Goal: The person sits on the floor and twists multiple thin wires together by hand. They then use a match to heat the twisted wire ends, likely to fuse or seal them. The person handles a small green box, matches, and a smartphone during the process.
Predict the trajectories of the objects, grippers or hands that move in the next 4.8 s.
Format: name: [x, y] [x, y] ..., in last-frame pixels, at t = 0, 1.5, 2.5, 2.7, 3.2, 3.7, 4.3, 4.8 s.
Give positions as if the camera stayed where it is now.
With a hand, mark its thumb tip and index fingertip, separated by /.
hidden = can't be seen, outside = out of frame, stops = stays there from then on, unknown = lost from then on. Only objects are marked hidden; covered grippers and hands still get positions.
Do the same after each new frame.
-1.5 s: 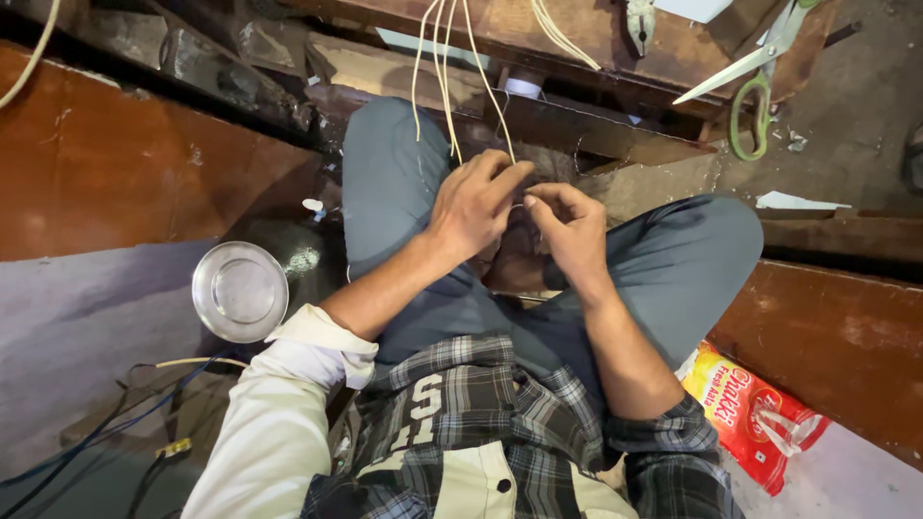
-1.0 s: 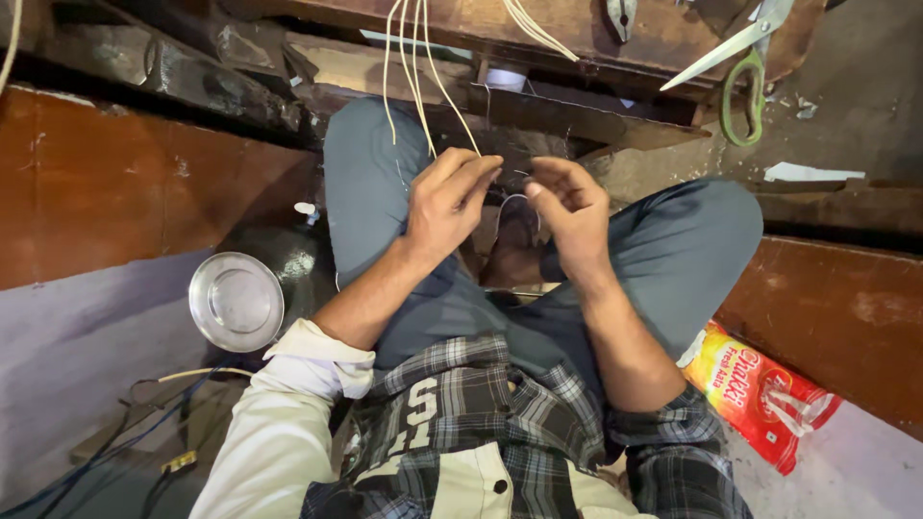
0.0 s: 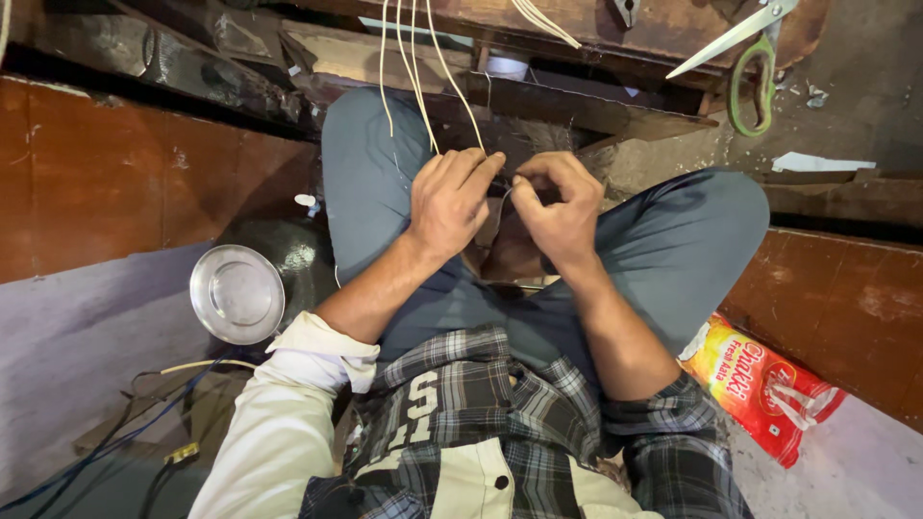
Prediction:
bunch of cream sleeved wires: [415, 61] [401, 22] [419, 45] [436, 45] stops
left hand: [483, 190]/[499, 152] [463, 177]/[482, 143] [419, 173]/[429, 161] [425, 209]/[435, 199] [432, 242]/[434, 234] [430, 239]/[437, 231] [441, 185]/[449, 178] [425, 192]/[435, 162]
right hand: [522, 180]/[524, 172] [523, 167]/[523, 164] [571, 146]/[566, 137] [574, 154]/[575, 142] [436, 227]/[430, 221] [443, 202]/[437, 198] [455, 251]/[451, 245] [480, 235]/[475, 232]

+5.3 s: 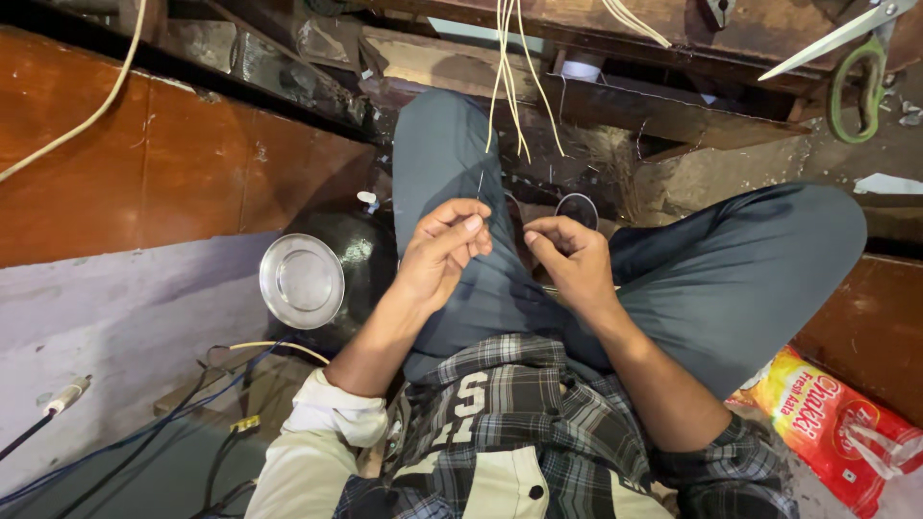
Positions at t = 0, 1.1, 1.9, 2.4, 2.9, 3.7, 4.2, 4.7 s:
bunch of cream sleeved wires: [509, 61] [495, 75] [447, 66] [477, 71] [491, 72] [496, 49] [500, 43] [504, 44]
left hand: [472, 221]/[483, 213] [514, 169]/[522, 167] [473, 138]/[483, 136] [503, 152]/[508, 151] [515, 150]/[519, 148] [514, 129]/[517, 127] [520, 126]/[521, 127] [525, 130]/[525, 130]
right hand: [532, 236]/[528, 232] [534, 209]/[514, 207] [535, 208]/[518, 207] [525, 178]/[514, 179] [527, 183]/[521, 182] [546, 192]/[536, 189] [548, 186]/[543, 192] [541, 178]/[535, 179]

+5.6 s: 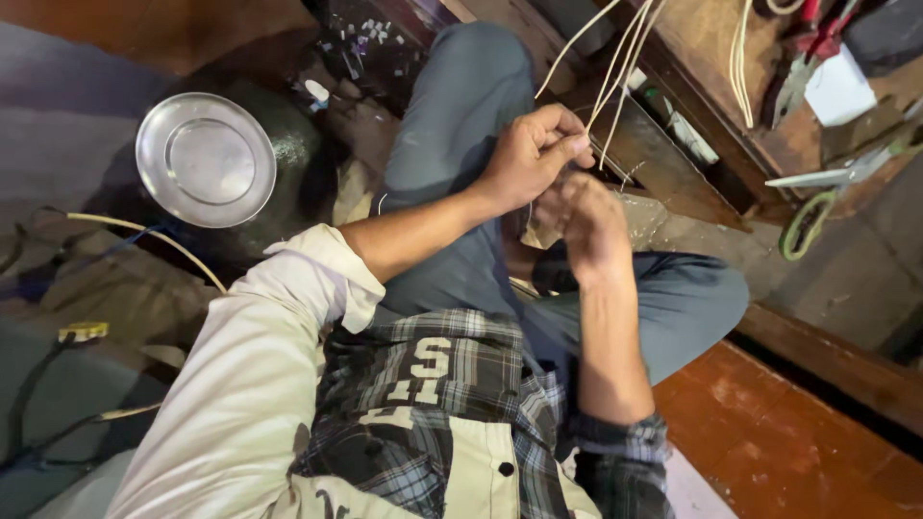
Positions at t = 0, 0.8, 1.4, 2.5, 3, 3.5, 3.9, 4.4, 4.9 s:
bunch of cream sleeved wires: [620, 58] [615, 47] [614, 47] [618, 68] [610, 62] [605, 63] [585, 67] stops
right hand: [567, 188]/[560, 183] [558, 199]/[545, 189] [563, 200]/[549, 186] [574, 185]/[571, 185] [574, 196]/[565, 180] [567, 237]/[561, 233] [614, 193]/[633, 173] [589, 176]/[580, 171] [587, 192]/[576, 179]

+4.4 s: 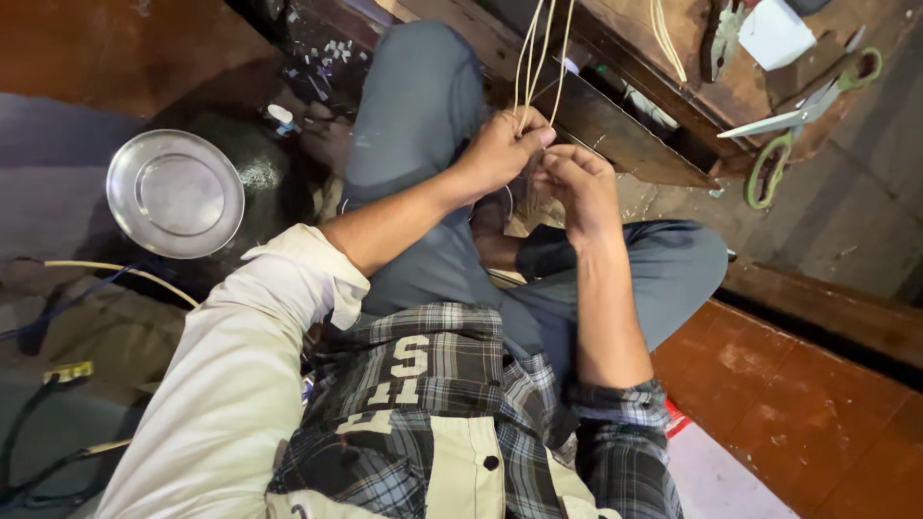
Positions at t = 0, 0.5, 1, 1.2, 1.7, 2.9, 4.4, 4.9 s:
bunch of cream sleeved wires: [539, 50] [537, 57] [535, 61] [539, 63] [539, 68] [532, 62] [543, 21] [542, 38]
left hand: [547, 135]/[541, 142] [547, 125]/[543, 135] [546, 128]/[542, 133] [547, 130]/[541, 132] [546, 131]/[534, 135] [547, 123]/[534, 132] [544, 118]/[522, 69] [643, 104]/[619, 48]
right hand: [555, 159]/[547, 155] [554, 174]/[543, 163] [554, 176]/[545, 168] [551, 166]/[544, 162] [546, 162]/[540, 158] [549, 175]/[542, 167] [633, 143]/[648, 127] [660, 110]/[668, 99]

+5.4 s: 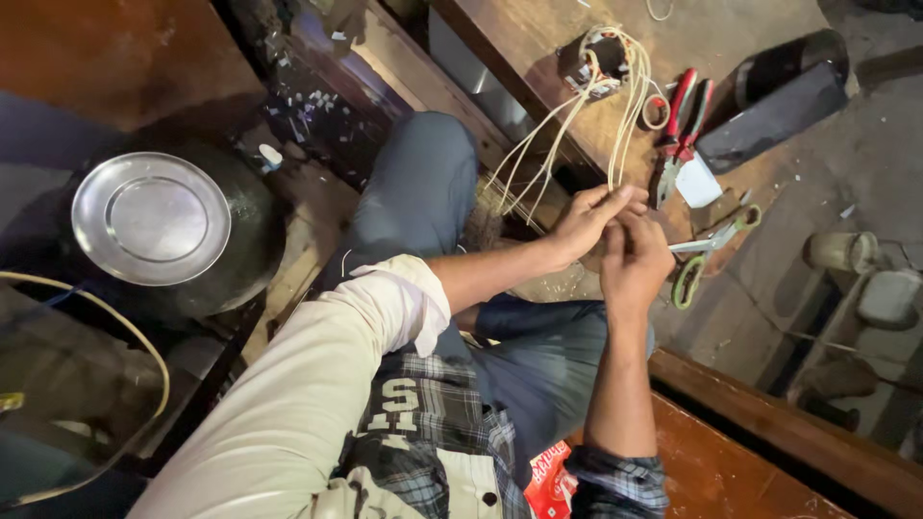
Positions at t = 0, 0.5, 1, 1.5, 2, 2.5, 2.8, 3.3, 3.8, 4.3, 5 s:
bunch of cream sleeved wires: [632, 112] [621, 118] [629, 121] [627, 124] [625, 123] [621, 122] [621, 122] [623, 126] [624, 135] [624, 146] [623, 147]
left hand: [628, 187]/[644, 194] [624, 192]/[642, 206] [628, 196]/[641, 220] [627, 196]/[642, 215] [626, 192]/[641, 212] [614, 193]/[628, 211] [612, 194]/[624, 215] [612, 199]/[625, 219] [616, 205]/[630, 221] [624, 234]/[622, 239] [624, 256]/[628, 246]
right hand: [619, 220]/[622, 210] [623, 238]/[638, 220] [619, 243]/[628, 224] [633, 254]/[633, 240] [646, 294]/[652, 282] [641, 287]/[645, 274] [582, 303]/[587, 285] [600, 270]/[607, 255] [628, 278]/[628, 273] [628, 288]/[622, 285] [613, 290]/[612, 279]

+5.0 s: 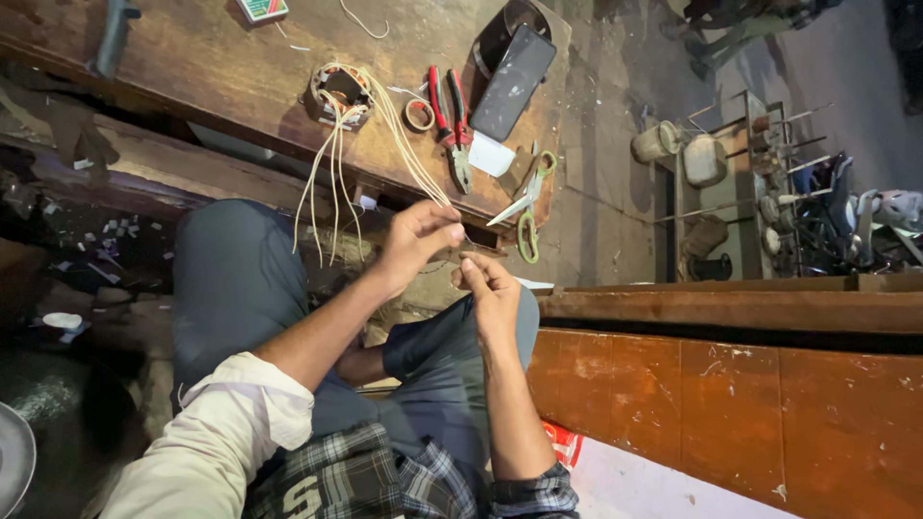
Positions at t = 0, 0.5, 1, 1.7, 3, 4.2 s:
left hand: [456, 232]/[456, 221] [458, 233]/[460, 230] [460, 239]/[464, 225] [457, 248]/[467, 230] [453, 253]/[465, 249] [402, 192]/[413, 198]
right hand: [466, 263]/[462, 254] [475, 267]/[467, 268] [489, 258]/[474, 257] [531, 224]/[524, 221] [511, 220]/[510, 213] [492, 241]/[492, 233]

